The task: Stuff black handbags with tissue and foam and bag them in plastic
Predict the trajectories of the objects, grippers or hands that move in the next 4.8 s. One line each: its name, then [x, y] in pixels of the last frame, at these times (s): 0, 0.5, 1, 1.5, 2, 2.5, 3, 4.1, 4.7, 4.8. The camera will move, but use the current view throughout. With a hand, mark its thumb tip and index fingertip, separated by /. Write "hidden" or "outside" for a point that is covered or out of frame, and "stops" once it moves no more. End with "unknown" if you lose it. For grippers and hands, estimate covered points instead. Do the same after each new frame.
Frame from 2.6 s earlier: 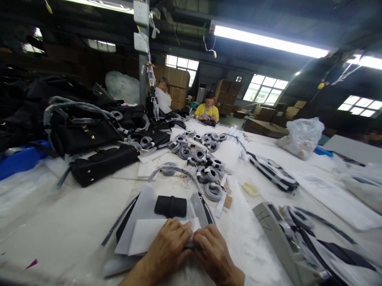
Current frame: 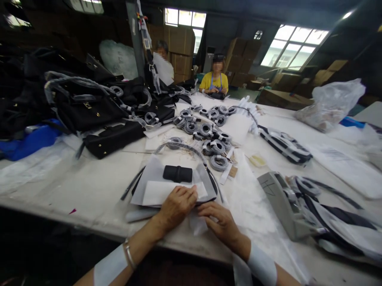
translucent plastic strip: [198, 223] [205, 233] [201, 220] [198, 199] [199, 194] [201, 193] [200, 187] [201, 190] stops
foam-wrapped black handbag: [340, 225] [340, 225] [340, 225] [340, 225] [340, 225] [340, 225] [340, 225] [340, 225] [340, 225] [364, 233]
left hand: [195, 200]/[199, 193] [194, 202]/[198, 193] [196, 203]/[200, 196] [201, 213]/[198, 201] [195, 193]/[195, 201] [195, 195]/[198, 195] [199, 206]/[202, 199] stops
right hand: [204, 216]/[200, 217] [211, 232]/[205, 232] [207, 218]/[203, 218] [202, 195]/[202, 199] [201, 189]/[203, 195] [203, 191]/[203, 194] [200, 185]/[204, 185] [286, 206]/[292, 197] [288, 198]/[281, 191] [294, 205]/[287, 200]

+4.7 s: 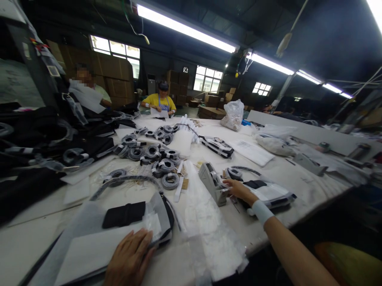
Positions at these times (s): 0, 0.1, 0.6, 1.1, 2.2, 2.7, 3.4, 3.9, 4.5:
black handbag with white foam and pouch: [109, 234] [109, 234] [110, 233] [110, 233] [119, 235] [119, 237] [124, 236] [121, 236] [117, 239]
foam-wrapped black handbag: [266, 192] [267, 192] [268, 190] [255, 194] stops
piece of clear tape: hidden hidden hidden [219, 185] [169, 224] [146, 219] [155, 214] hidden hidden
left hand: [149, 247]/[152, 235] [149, 248]/[152, 235] [150, 249]/[152, 235] [150, 247]/[152, 235] [152, 247]/[155, 236] [154, 248]/[156, 235] [153, 245]/[155, 234] [155, 245]/[155, 235] [134, 256]/[139, 237]
right hand: [227, 190]/[222, 186] [231, 193]/[227, 192] [235, 190]/[233, 192] [219, 184]/[220, 187] [176, 221]/[178, 223] [153, 224]/[151, 219] [153, 216]/[148, 197] [156, 194]/[153, 186] [150, 248]/[138, 237]

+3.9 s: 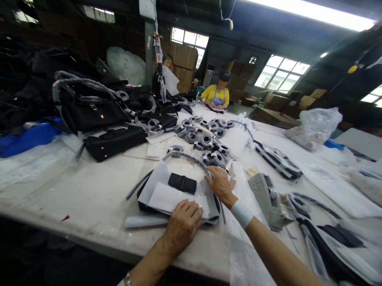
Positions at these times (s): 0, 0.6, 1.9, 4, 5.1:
left hand: [201, 219]/[204, 211] [188, 216]/[194, 205] [154, 227]/[156, 199] [172, 186]/[172, 176] [151, 213]/[164, 200]
right hand: [206, 177]/[205, 169] [197, 218]/[192, 204] [173, 223]/[169, 205] [181, 211]/[165, 204] [166, 224]/[166, 199]

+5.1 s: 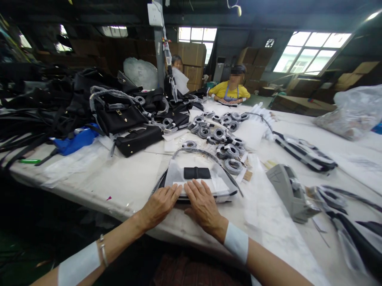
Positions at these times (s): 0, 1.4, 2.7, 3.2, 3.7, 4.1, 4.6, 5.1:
black handbag with white foam and pouch: [197, 182] [190, 179] [192, 173] [194, 177] [193, 182] [192, 186] stops
translucent plastic strip: [220, 186] [215, 175] [206, 168] [205, 171] [207, 183] stops
translucent plastic strip: hidden [255, 242] [197, 226] [187, 222] [177, 218] [183, 164] [181, 174] [176, 169]
left hand: [171, 197]/[182, 187] [169, 192]/[174, 180] [164, 192]/[169, 181] [162, 196]/[170, 183] [172, 197]/[179, 190] [173, 205]/[182, 195] [173, 205]/[181, 195] [174, 202]/[182, 192]
right hand: [185, 208]/[183, 186] [249, 218]/[250, 212] [210, 210]/[211, 193] unknown

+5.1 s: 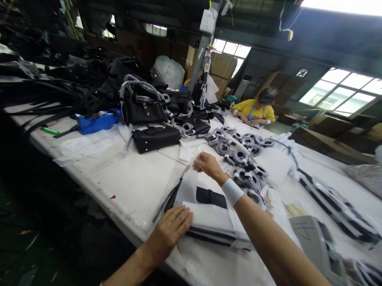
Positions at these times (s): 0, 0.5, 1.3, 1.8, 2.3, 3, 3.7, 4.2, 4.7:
black handbag with white foam and pouch: [208, 213] [211, 212] [214, 212] [214, 212] [214, 217] [215, 211] [218, 216] stops
translucent plastic strip: [190, 183] [190, 207] [176, 268] [176, 267] [175, 268] [172, 276] [200, 240] [196, 242] [194, 252]
left hand: [184, 226]/[194, 215] [186, 223]/[194, 214] [188, 225]/[195, 209] [186, 222]/[196, 213] [185, 221]/[196, 215] [185, 222]/[197, 213] [189, 234]/[200, 223] [197, 222]/[198, 225] [194, 233]/[194, 234]
right hand: [196, 162]/[197, 162] [196, 216]/[191, 219] [198, 226]/[192, 227] [193, 203]/[188, 203] [192, 188]/[187, 188] [179, 268]/[172, 270] [201, 250]/[197, 245] [200, 270]/[192, 275] [202, 278]/[194, 278]

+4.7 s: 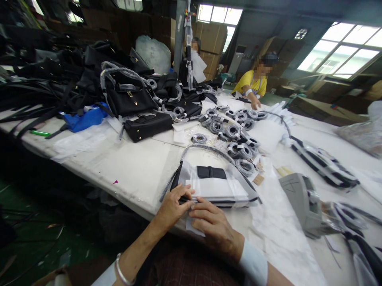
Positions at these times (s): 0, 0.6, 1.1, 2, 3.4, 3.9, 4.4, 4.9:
translucent plastic strip: [192, 213] [194, 195] [190, 187] [192, 188] [192, 183] stops
piece of clear tape: hidden hidden hidden hidden hidden hidden [317, 210] [337, 234]
left hand: [191, 200]/[192, 200] [191, 206]/[194, 203] [190, 194]/[191, 202] [190, 190]/[191, 191] [197, 203]/[202, 195] [194, 205]/[206, 196] [190, 205]/[202, 197] [189, 206]/[203, 197]
right hand: [198, 228]/[192, 230] [192, 186]/[194, 189] [192, 185]/[195, 187] [195, 182]/[195, 184] [206, 170]/[206, 172] [338, 210]/[341, 216] [320, 206]/[318, 213] [340, 231]/[343, 241]

